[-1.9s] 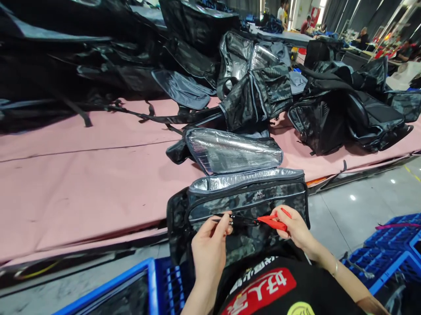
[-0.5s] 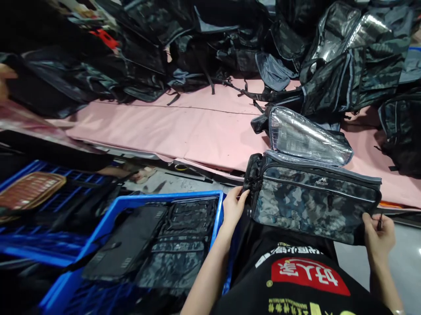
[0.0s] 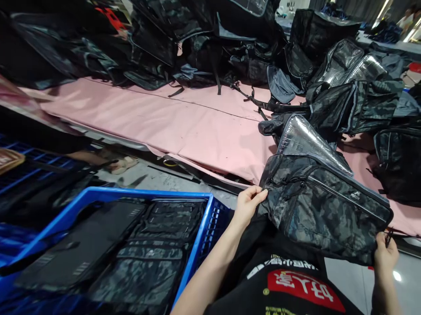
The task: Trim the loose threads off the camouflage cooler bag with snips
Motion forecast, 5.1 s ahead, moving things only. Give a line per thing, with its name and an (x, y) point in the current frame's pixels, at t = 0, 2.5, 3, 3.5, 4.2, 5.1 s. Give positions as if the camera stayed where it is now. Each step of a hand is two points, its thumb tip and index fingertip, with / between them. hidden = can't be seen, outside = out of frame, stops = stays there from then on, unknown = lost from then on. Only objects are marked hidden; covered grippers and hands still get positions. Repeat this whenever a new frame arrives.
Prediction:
camouflage cooler bag with foil lining: (326, 199) (309, 197) (316, 198) (306, 188) (310, 186) (307, 187)
black and red thread snips: (387, 240) (391, 216) (408, 188) (366, 256) (351, 231) (315, 224)
right hand: (379, 234)/(378, 236) (391, 203)/(378, 207) (402, 181)/(397, 189) (363, 254)/(358, 250) (346, 231)/(345, 224) (311, 225)/(310, 221)

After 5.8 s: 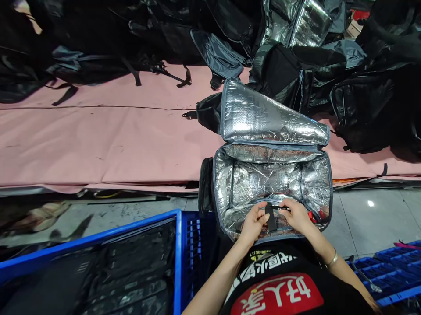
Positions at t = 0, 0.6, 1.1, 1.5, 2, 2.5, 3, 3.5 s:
left hand: (271, 214)/(267, 205) (271, 221)/(273, 207) (267, 202)/(262, 211) (268, 205)/(265, 211) (268, 206)/(264, 214) unknown

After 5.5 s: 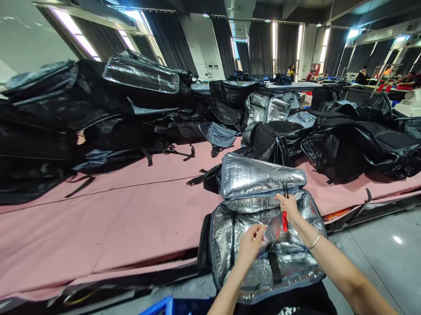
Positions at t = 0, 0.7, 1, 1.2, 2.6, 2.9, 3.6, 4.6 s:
camouflage cooler bag with foil lining: (263, 226) (263, 235) (264, 234) (264, 232) (265, 232) (266, 233) stops
black and red thread snips: (285, 199) (301, 222) (297, 228) (295, 226) (299, 225) (300, 225) (301, 221) (297, 227)
left hand: (266, 227)/(267, 231) (271, 217)/(277, 224) (272, 216)/(277, 223) stops
right hand: (277, 194)/(276, 199) (292, 218)/(293, 222) (293, 228)/(294, 226) (293, 228)/(294, 225) (294, 226)/(295, 221) (295, 225)/(295, 223) (296, 224)/(295, 221) (292, 227)/(291, 224)

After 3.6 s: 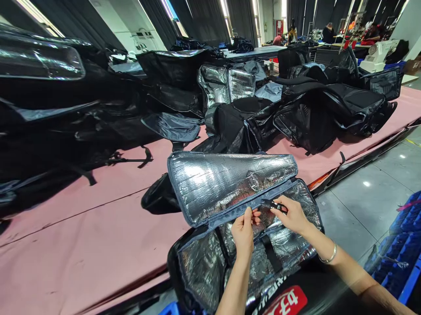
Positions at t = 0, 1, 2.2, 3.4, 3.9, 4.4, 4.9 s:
camouflage cooler bag with foil lining: (243, 229) (246, 231) (248, 227) (250, 211) (256, 222) (247, 225) (245, 229)
black and red thread snips: (279, 207) (276, 213) (256, 212) hidden (269, 186) (268, 187) (264, 182)
left hand: (250, 210)/(256, 213) (251, 210)/(256, 212) (244, 209)/(250, 215) outside/(181, 270) unknown
right hand: (273, 211)/(273, 208) (271, 215)/(270, 212) (251, 216)/(253, 214) (264, 192)/(257, 187) (267, 187)/(260, 187) (261, 191)/(263, 192) (259, 190)/(264, 188)

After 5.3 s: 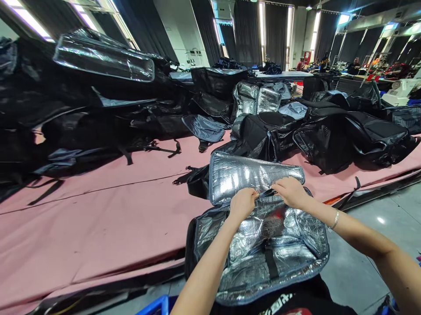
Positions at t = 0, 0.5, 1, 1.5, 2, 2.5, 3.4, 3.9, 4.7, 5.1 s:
black and red thread snips: (275, 189) (276, 189) (269, 190) (269, 188) (282, 187) (287, 182) (284, 186) (273, 190) stops
left hand: (256, 194)/(257, 199) (256, 194)/(256, 201) (256, 195)/(256, 200) (255, 195)/(256, 200) (262, 199)/(262, 196) (270, 201)/(270, 204) (268, 199)/(269, 202) (254, 203)/(256, 203) (253, 198)/(253, 195) (253, 195)/(255, 196)
right hand: (276, 192)/(274, 190) (275, 190)/(273, 192) (271, 190)/(270, 191) (270, 191)/(269, 191) (279, 192)/(277, 193) (281, 187)/(280, 182) (282, 189)/(279, 190) (270, 194)/(265, 190) (264, 192)/(267, 192) (271, 192)/(266, 192)

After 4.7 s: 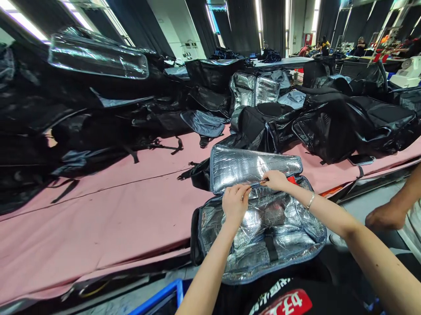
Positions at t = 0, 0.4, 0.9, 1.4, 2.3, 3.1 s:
black and red thread snips: (268, 181) (269, 181) (270, 190) (272, 178) (272, 180) (274, 174)
left hand: (249, 190)/(249, 187) (250, 187)/(252, 188) (243, 192)/(245, 190) (245, 184)/(245, 186) (251, 184)/(252, 189) (259, 185)/(260, 185)
right hand: (261, 184)/(264, 184) (268, 183)/(263, 183) (271, 190)/(263, 191) (274, 178)/(267, 178) (270, 185)/(270, 178) (268, 179)/(271, 179)

